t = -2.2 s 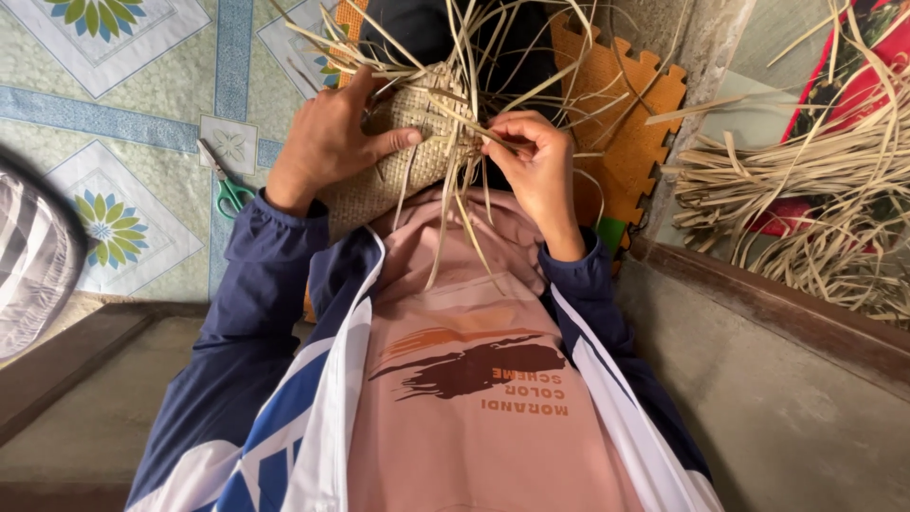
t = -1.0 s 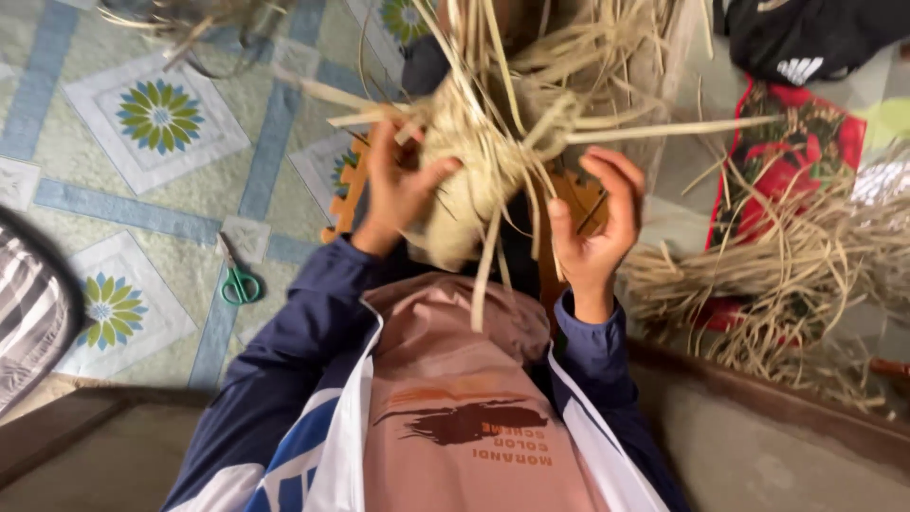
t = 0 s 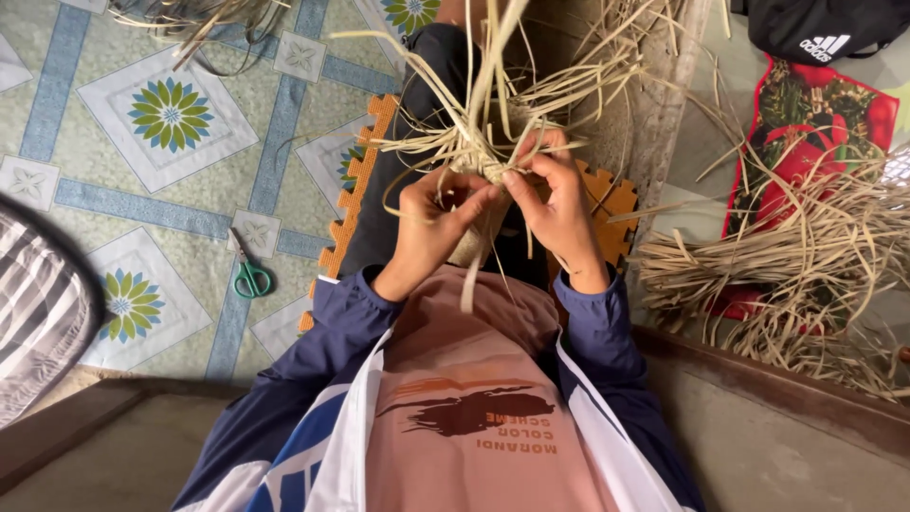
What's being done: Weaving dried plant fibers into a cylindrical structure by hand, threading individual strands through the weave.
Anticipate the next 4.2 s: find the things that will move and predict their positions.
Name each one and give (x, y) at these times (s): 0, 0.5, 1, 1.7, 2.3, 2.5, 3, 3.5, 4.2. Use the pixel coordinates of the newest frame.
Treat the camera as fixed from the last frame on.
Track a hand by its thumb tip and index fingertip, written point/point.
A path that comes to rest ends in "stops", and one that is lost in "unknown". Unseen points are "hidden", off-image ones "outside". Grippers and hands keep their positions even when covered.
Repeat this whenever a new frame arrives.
left hand: (500, 192)/(489, 187) (492, 186)/(481, 179) (489, 185)/(482, 182) (498, 187)/(491, 187) (491, 181)/(484, 183) (484, 189)/(475, 187) (421, 195)/(413, 201) stops
right hand: (503, 176)/(507, 182) (501, 176)/(505, 179) (495, 179)/(503, 183) (508, 163)/(510, 181) (499, 180)/(499, 167) (510, 179)/(513, 166) (525, 177)/(527, 168) stops

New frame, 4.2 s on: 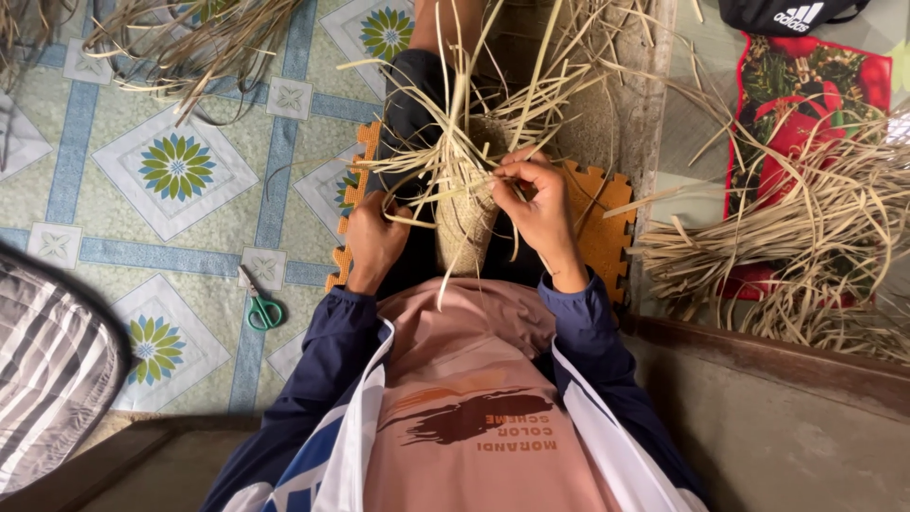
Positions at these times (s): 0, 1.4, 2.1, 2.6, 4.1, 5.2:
partly woven straw cylinder: (469, 199) (469, 194) (475, 198) (462, 184) (399, 215) (402, 225)
left hand: (399, 213)/(397, 216) (462, 193)/(460, 195) (469, 188)/(475, 193) (459, 175)/(460, 171) (449, 209)/(449, 204) (445, 219)/(444, 213)
right hand: (492, 183)/(493, 177) (502, 183)/(501, 187) (505, 179)/(499, 189) (566, 230)/(628, 214) (509, 207)/(492, 204) (470, 222)/(472, 227)

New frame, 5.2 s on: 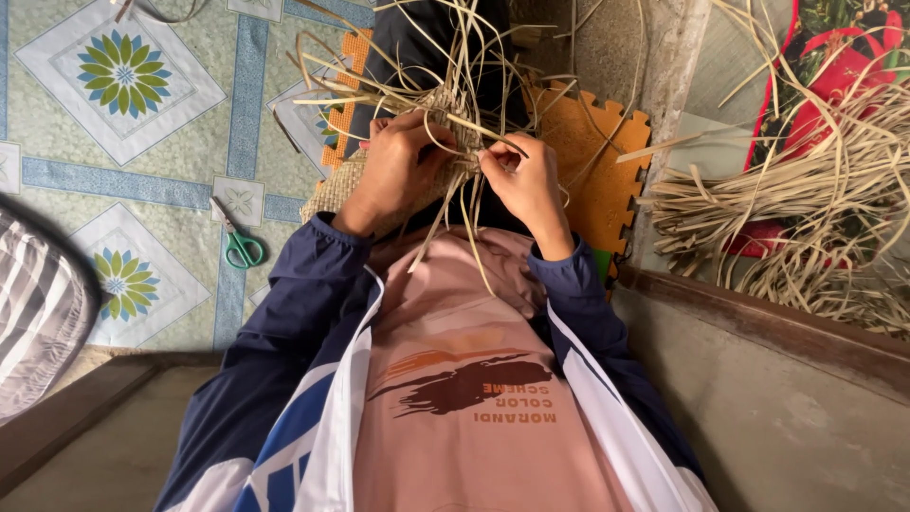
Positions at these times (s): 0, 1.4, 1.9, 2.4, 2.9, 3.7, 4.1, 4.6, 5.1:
partly woven straw cylinder: (401, 159) (406, 162) (422, 164) (483, 126) (473, 126) (474, 129) (474, 131) (472, 135) (480, 135)
left hand: (453, 154)/(452, 147) (428, 174)/(388, 120) (433, 145)/(408, 122) (454, 154)/(431, 123) (477, 153)/(466, 133) (405, 154)/(405, 153) (398, 140)/(402, 145) stops
right hand: (481, 158)/(483, 164) (471, 151)/(475, 149) (472, 143)/(486, 133) (522, 110)/(533, 105) (494, 130)/(494, 125) (503, 118)/(510, 117) (504, 119)/(512, 120) (502, 121)/(514, 126) (513, 113)/(524, 123)

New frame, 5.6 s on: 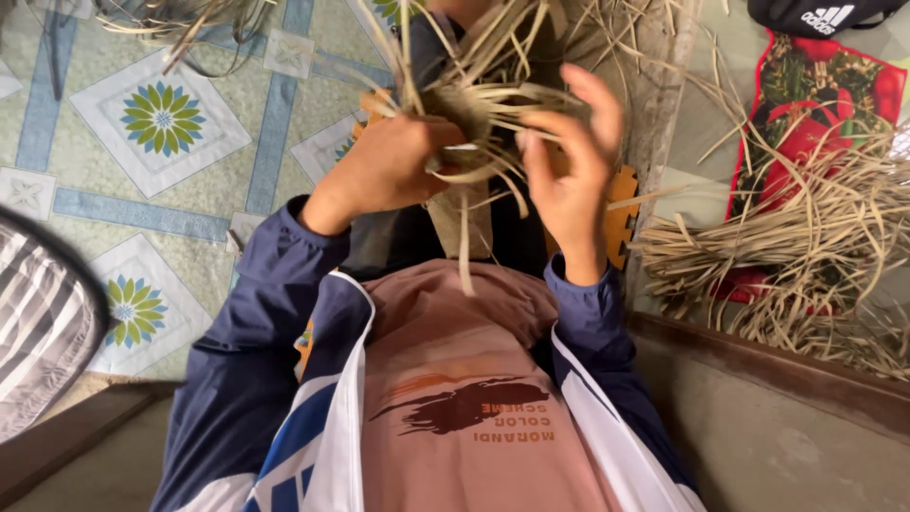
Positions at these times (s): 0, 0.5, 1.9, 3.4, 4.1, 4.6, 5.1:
partly woven straw cylinder: (461, 159) (449, 172) (458, 173) (473, 181) (475, 170) (465, 175) (480, 173)
left hand: (447, 176)/(453, 151) (449, 149)/(469, 131) (470, 156)/(483, 140) (475, 138)/(466, 164) (471, 147)/(479, 150) (468, 159)/(472, 165) (479, 196)/(469, 178)
right hand: (520, 140)/(524, 135) (475, 171)/(480, 156) (475, 173)/(514, 128) (507, 160)/(508, 129) (503, 148)/(489, 149) (496, 151)/(489, 135) (497, 152)/(497, 134)

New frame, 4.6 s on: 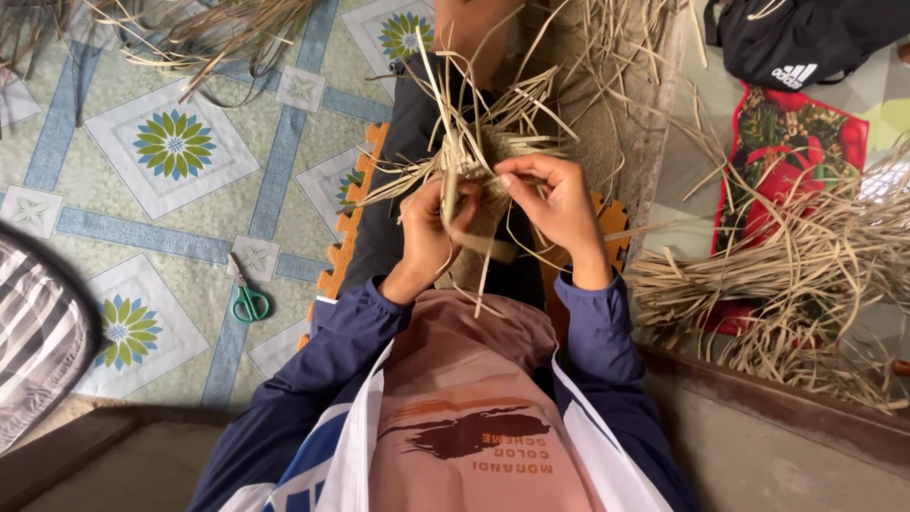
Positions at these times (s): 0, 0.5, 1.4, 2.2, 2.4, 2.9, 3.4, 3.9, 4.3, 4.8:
partly woven straw cylinder: (473, 202) (486, 201) (483, 207) (480, 217) (480, 217) (478, 226) (488, 241) (495, 212) stops
left hand: (477, 187)/(480, 192) (485, 219)/(477, 204) (472, 206)/(477, 210) (482, 208)/(464, 203) (480, 213)/(465, 201) (487, 218)/(499, 192) (491, 238)/(510, 207) (507, 212)/(517, 180) (498, 208)/(511, 179) (486, 208)/(514, 181)
right hand: (501, 182)/(496, 168) (501, 184)/(502, 168) (498, 187)/(498, 169) (496, 197)/(492, 191) (503, 195)/(501, 192) (534, 188)/(540, 184) (685, 99)/(697, 63) (551, 200)/(547, 193) stops

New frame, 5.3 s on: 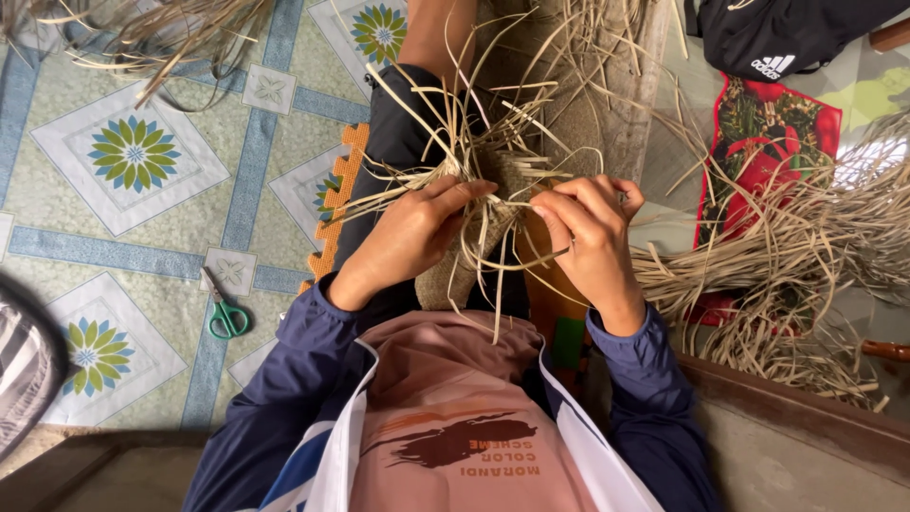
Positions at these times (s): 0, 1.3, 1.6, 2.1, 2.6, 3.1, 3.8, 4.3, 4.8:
partly woven straw cylinder: (466, 228) (472, 236) (471, 237) (467, 235) (469, 236) (467, 235) (438, 252) (444, 229) (460, 228)
left hand: (461, 222)/(496, 187) (483, 226)/(497, 197) (456, 239)/(478, 177) (388, 255)/(399, 250) (370, 249)/(377, 248) (404, 242)/(372, 201) (465, 232)/(452, 229) (449, 219)/(433, 185) (444, 221)/(448, 214)
right hand: (535, 203)/(534, 201) (478, 218)/(506, 179) (483, 211)/(488, 202) (494, 206)/(498, 195) (500, 202)/(505, 191) (502, 200)/(503, 195) (483, 231)/(479, 227) (492, 208)/(495, 200) (481, 208)/(483, 198)

